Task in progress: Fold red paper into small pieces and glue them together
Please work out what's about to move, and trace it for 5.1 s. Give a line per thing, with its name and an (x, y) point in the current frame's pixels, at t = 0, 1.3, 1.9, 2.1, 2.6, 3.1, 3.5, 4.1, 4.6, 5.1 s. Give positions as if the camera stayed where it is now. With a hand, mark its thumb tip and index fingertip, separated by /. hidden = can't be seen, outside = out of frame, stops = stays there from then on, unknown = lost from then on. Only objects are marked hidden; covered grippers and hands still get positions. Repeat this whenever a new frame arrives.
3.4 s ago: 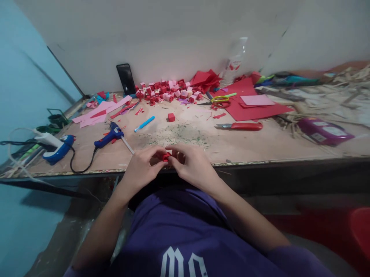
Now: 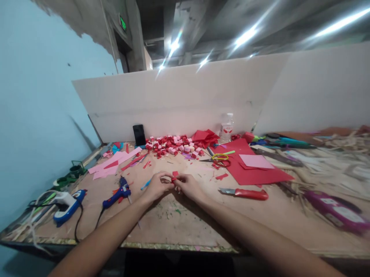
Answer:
left hand: (176, 186)/(174, 178) (171, 181)/(168, 176) (173, 189)/(170, 182) (172, 187)/(170, 181) (174, 187)/(169, 184) (171, 189)/(172, 180) (171, 187)/(171, 183) (172, 184)/(168, 180) (169, 179)/(170, 178) (171, 180)/(171, 176)

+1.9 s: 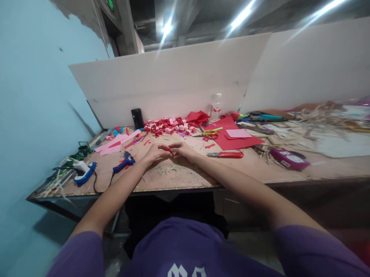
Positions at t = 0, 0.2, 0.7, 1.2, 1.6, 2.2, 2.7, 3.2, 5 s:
blue hot glue gun: (125, 162) (125, 162) (125, 162) (125, 162) (125, 162) (125, 162) (125, 162) (125, 162) (129, 144)
left hand: (172, 154)/(169, 151) (171, 153)/(169, 150) (172, 153)/(169, 152) (170, 154)/(171, 149) (170, 153)/(170, 151) (171, 151)/(168, 149) (168, 148)/(169, 148) (170, 148)/(170, 145) (128, 154)/(130, 151)

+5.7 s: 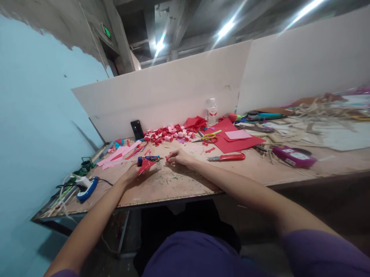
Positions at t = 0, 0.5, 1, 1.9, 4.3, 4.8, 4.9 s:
small folded red paper piece: (167, 158) (167, 160) (166, 160) (167, 160) (166, 160) (166, 155) (168, 150)
blue hot glue gun: (139, 159) (148, 161) (148, 161) (148, 160) hidden hidden hidden
right hand: (168, 161)/(167, 161) (167, 162)/(166, 163) (166, 162)/(166, 163) (166, 162)/(166, 162) (165, 162)/(166, 161) (166, 157)/(167, 156) (169, 152)/(169, 151)

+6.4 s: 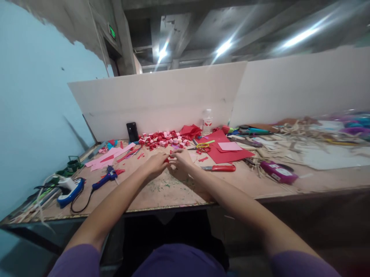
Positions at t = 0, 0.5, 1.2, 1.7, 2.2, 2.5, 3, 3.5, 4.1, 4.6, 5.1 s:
small folded red paper piece: (171, 154) (167, 152) (168, 156) (164, 158) (161, 160) (164, 158) (165, 159) (163, 161) stops
small red paper cube: (166, 160) (158, 155) (157, 158) (157, 161) (157, 159) (157, 161) (158, 163) stops
left hand: (168, 164)/(171, 162) (159, 157)/(158, 152) (160, 165)/(155, 157) (162, 168)/(155, 160) (160, 165)/(156, 157) (161, 167)/(157, 158) (162, 168)/(157, 160) (162, 167)/(159, 160) (163, 167)/(159, 161) stops
right hand: (168, 149)/(169, 149) (166, 154)/(168, 155) (164, 159)/(164, 159) (163, 161)/(160, 162) (163, 161)/(158, 163) (165, 159)/(162, 159) (164, 161)/(157, 153) (163, 163)/(157, 150) stops

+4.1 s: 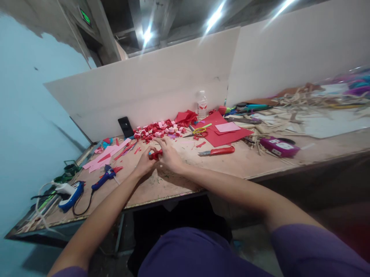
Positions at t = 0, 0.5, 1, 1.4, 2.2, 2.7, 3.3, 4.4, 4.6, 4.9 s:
left hand: (160, 159)/(156, 154) (162, 158)/(157, 154) (160, 160)/(158, 155) (160, 160)/(158, 156) (158, 157)/(154, 153) (156, 156)/(153, 151) (155, 156)/(154, 150) (156, 156)/(158, 148) (157, 155)/(159, 148) (156, 154)/(156, 146)
right hand: (161, 154)/(153, 140) (161, 154)/(154, 140) (160, 155)/(155, 141) (159, 156)/(154, 144) (155, 153)/(155, 148) (157, 153)/(156, 153) (156, 153)/(155, 150) stops

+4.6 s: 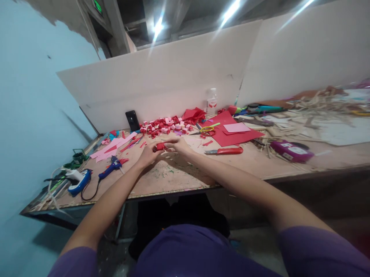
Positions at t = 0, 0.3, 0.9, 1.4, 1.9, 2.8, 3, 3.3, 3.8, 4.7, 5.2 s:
left hand: (164, 151)/(165, 144) (163, 149)/(163, 141) (162, 147)/(162, 141) (163, 146)/(165, 141) (161, 144)/(164, 139) (160, 143)/(164, 148) (161, 145)/(167, 146) (161, 144)/(167, 145) (163, 146)/(168, 143) (162, 146)/(165, 141) (164, 152)/(165, 149)
right hand: (163, 146)/(163, 144) (163, 146)/(161, 143) (160, 144)/(158, 143) (163, 146)/(159, 146) (160, 147)/(164, 146) (159, 148)/(158, 147) (159, 149)/(157, 149) (160, 149)/(157, 149) (160, 150)/(157, 149) (162, 147)/(163, 151) (161, 149)/(163, 153)

